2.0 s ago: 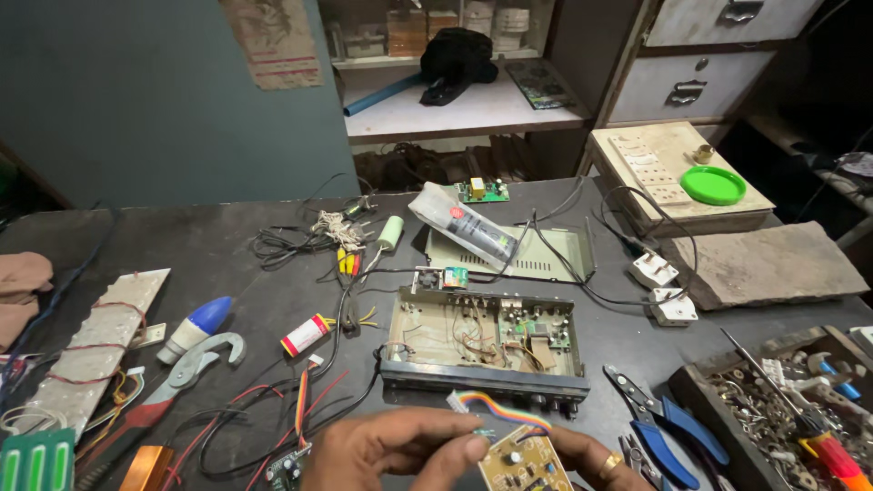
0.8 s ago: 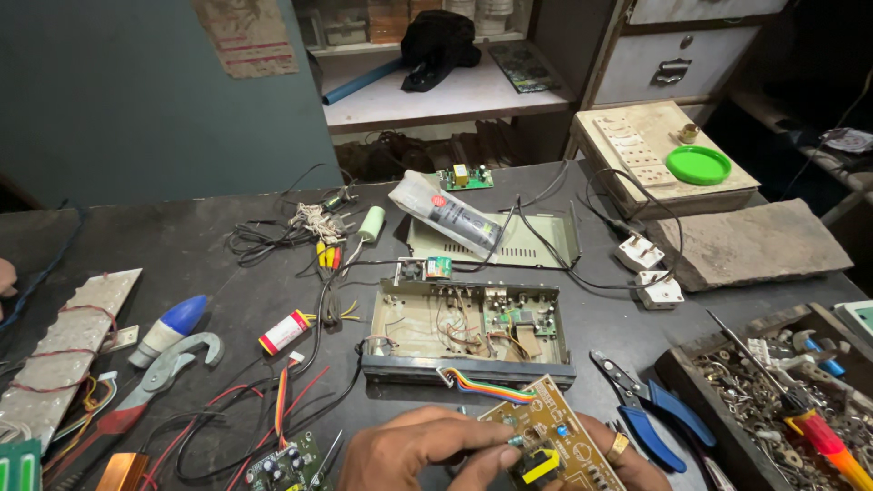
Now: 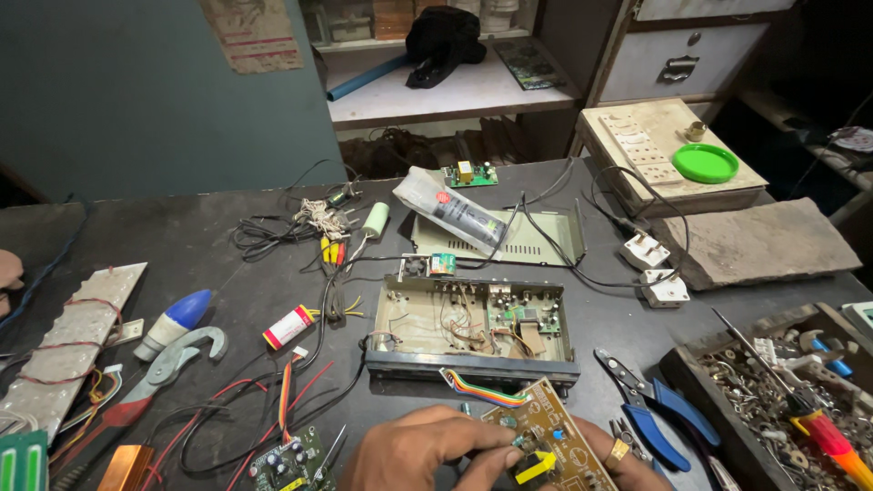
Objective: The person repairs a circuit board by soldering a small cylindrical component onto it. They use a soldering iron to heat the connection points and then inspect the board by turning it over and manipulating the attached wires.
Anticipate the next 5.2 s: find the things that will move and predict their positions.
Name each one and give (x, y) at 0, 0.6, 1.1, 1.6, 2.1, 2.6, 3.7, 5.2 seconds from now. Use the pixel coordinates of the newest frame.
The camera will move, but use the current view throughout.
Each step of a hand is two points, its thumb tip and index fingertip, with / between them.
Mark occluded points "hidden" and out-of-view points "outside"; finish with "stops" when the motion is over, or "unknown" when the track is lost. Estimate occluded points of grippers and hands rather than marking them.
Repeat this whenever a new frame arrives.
left hand: (509, 458)/(505, 439) (503, 456)/(500, 439) (501, 454)/(500, 437) (504, 454)/(499, 439) (503, 456)/(498, 438) (504, 452)/(499, 437) (496, 456)/(503, 440) (505, 439)/(500, 417)
right hand: (564, 479)/(548, 412) (550, 484)/(532, 417) (541, 488)/(524, 422) (542, 488)/(527, 424) (545, 488)/(530, 426) (540, 490)/(541, 427) (551, 490)/(531, 437) (537, 474)/(536, 411)

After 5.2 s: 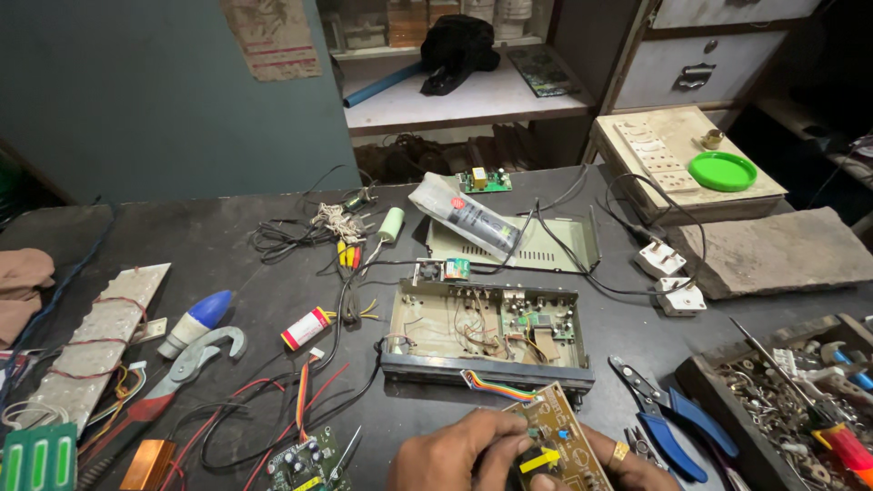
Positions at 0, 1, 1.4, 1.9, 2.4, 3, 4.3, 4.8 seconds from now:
circuit board with rainbow ribbon cable: (558, 445) (556, 441) (519, 434) (499, 434) (484, 421) (493, 425) (435, 409) (442, 413)
soldering iron with red and yellow handle: (817, 413) (817, 413) (817, 413) (817, 413) (817, 413) outside (656, 438) (623, 449)
left hand: (519, 440)/(514, 419) (526, 446)/(525, 405) (529, 439)/(502, 404) (504, 424)/(494, 407) (490, 406)/(499, 393) (495, 410)/(506, 410) (437, 393)/(450, 391) (445, 393)/(457, 392)
right hand: (550, 477)/(549, 414) (604, 424)/(573, 425) (559, 440)/(543, 411) (539, 455)/(540, 412) (734, 398)/(731, 410) outside (739, 449)/(706, 425) (708, 456)/(678, 434)

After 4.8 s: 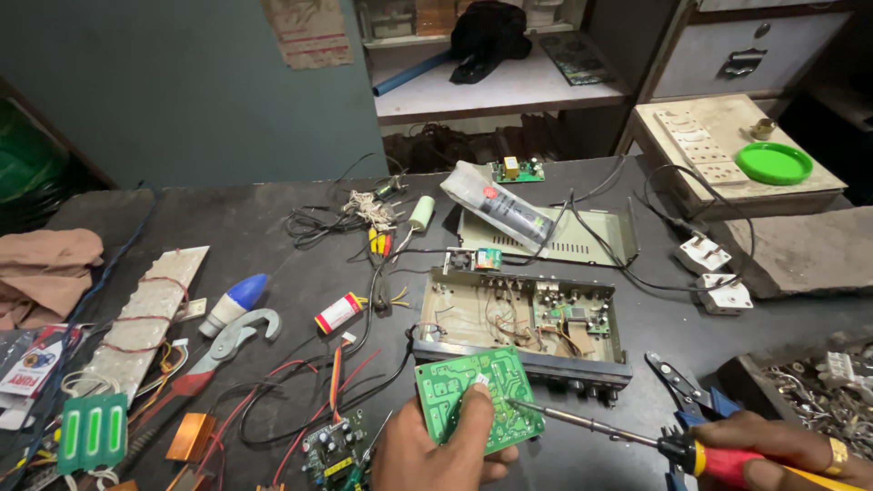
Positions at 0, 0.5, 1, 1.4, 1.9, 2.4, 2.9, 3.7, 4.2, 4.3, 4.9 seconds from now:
right hand: (754, 460)/(721, 436) (747, 455)/(713, 434) (746, 449)/(711, 430) (746, 446)/(715, 430) (742, 444)/(710, 427) (743, 447)/(710, 429) (741, 444)/(708, 426) (738, 450)/(708, 428) (740, 455)/(705, 426) (740, 453)/(710, 427) (730, 461)/(703, 429)

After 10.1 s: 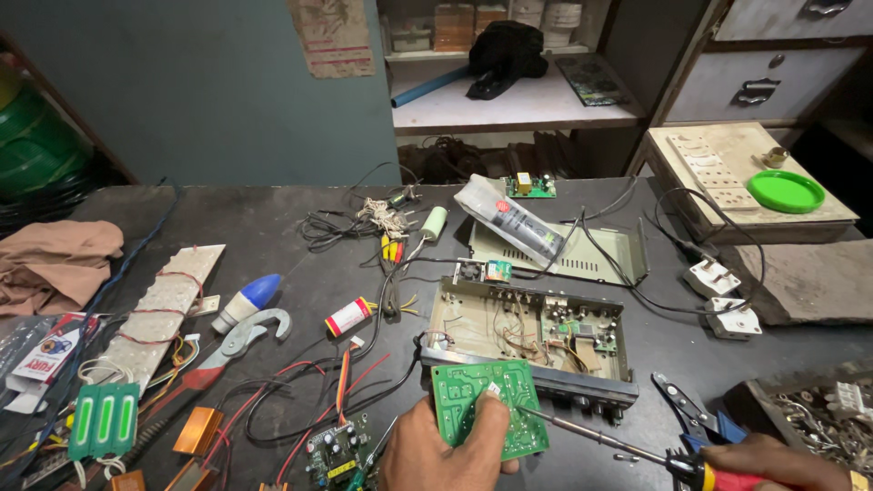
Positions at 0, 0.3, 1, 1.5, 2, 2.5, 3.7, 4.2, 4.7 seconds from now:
soldering iron with red and yellow handle: (682, 468) (678, 469) (678, 468) (678, 468) (676, 468) (676, 468) (678, 468) (676, 469) (720, 442)
right hand: (746, 479)/(717, 448) (744, 481)/(716, 453) (746, 480)/(714, 450) (748, 480)/(716, 450) (741, 487)/(712, 454) (740, 483)/(708, 446) (741, 478)/(710, 447) (738, 477)/(708, 451) (794, 456)/(753, 432)

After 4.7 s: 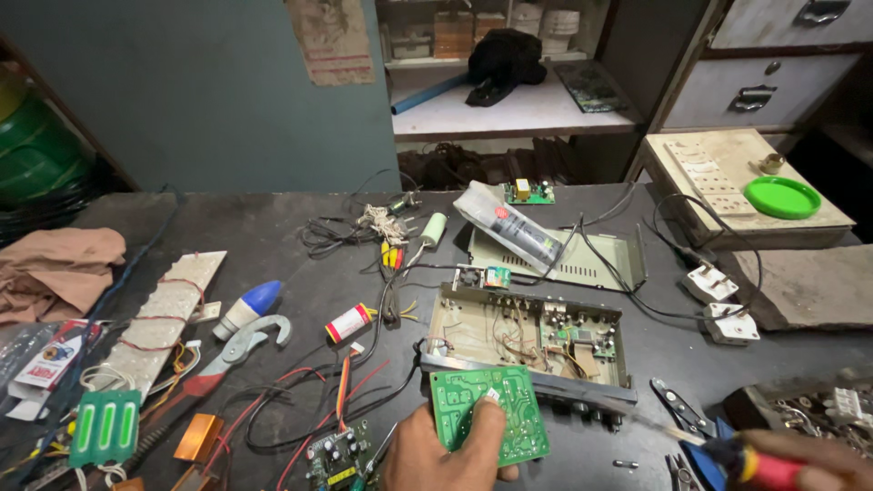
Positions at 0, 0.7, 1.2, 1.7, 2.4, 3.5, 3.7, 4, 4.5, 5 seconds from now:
circuit board with rainbow ribbon cable: (488, 417) (482, 407) (518, 429) (563, 445) (572, 451) (578, 452) (579, 453) (571, 450) (598, 458) (600, 470)
soldering iron with red and yellow handle: (720, 450) outside outside stops
left hand: (496, 397)/(500, 407) (496, 407)/(477, 385) (502, 456)/(503, 378) (548, 452)/(546, 383) (567, 484)/(569, 404) (558, 484)/(565, 413) (559, 485)/(564, 412) (581, 480)/(560, 396) (581, 471)/(587, 422) (588, 460)/(589, 423)
right hand: (794, 464)/(753, 440) outside (711, 395)/(676, 378) (599, 451)/(602, 419) (616, 459)/(625, 434) (626, 482)/(627, 438) (620, 474)/(626, 438) (618, 457)/(624, 433) (637, 434)/(632, 426) (635, 432)/(622, 421)

